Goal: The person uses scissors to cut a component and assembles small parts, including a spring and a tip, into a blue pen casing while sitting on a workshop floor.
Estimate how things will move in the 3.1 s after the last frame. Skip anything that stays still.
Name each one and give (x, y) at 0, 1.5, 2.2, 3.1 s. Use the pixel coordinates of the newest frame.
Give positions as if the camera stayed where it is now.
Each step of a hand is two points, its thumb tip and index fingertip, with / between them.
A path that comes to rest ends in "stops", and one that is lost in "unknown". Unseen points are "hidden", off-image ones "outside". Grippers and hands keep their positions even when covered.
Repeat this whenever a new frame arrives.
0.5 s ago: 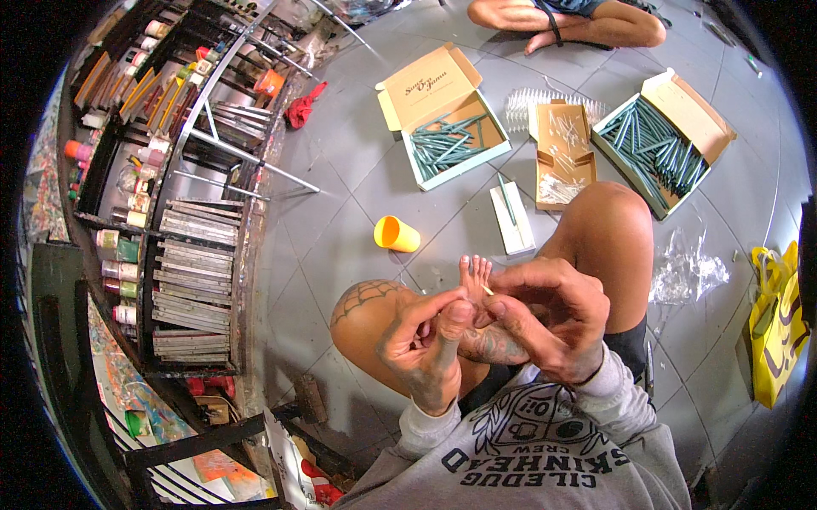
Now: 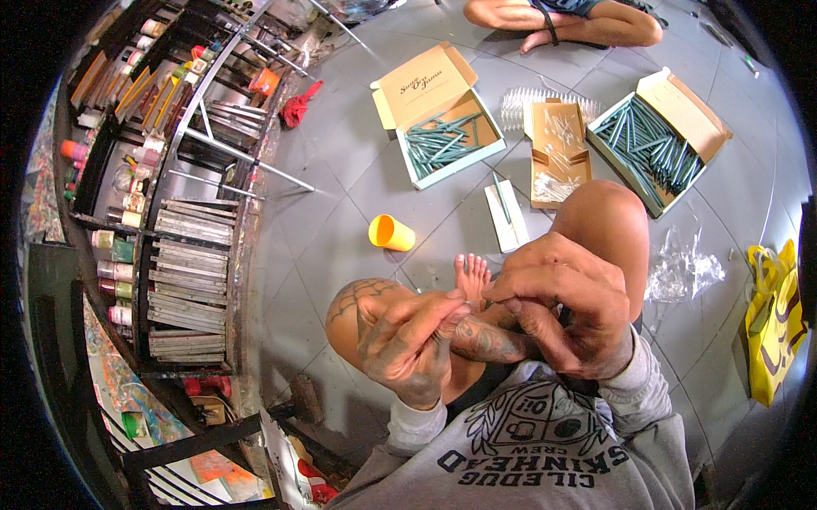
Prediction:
thin whitish plastic pen component: hidden hidden (463, 349) (481, 349)
left hand: (468, 306)/(457, 295) (479, 305)/(468, 293) (451, 304)/(467, 298) (453, 297)/(476, 288)
right hand: (511, 309)/(503, 286) (524, 306)/(501, 291) (491, 315)/(485, 290) (490, 309)/(489, 287)

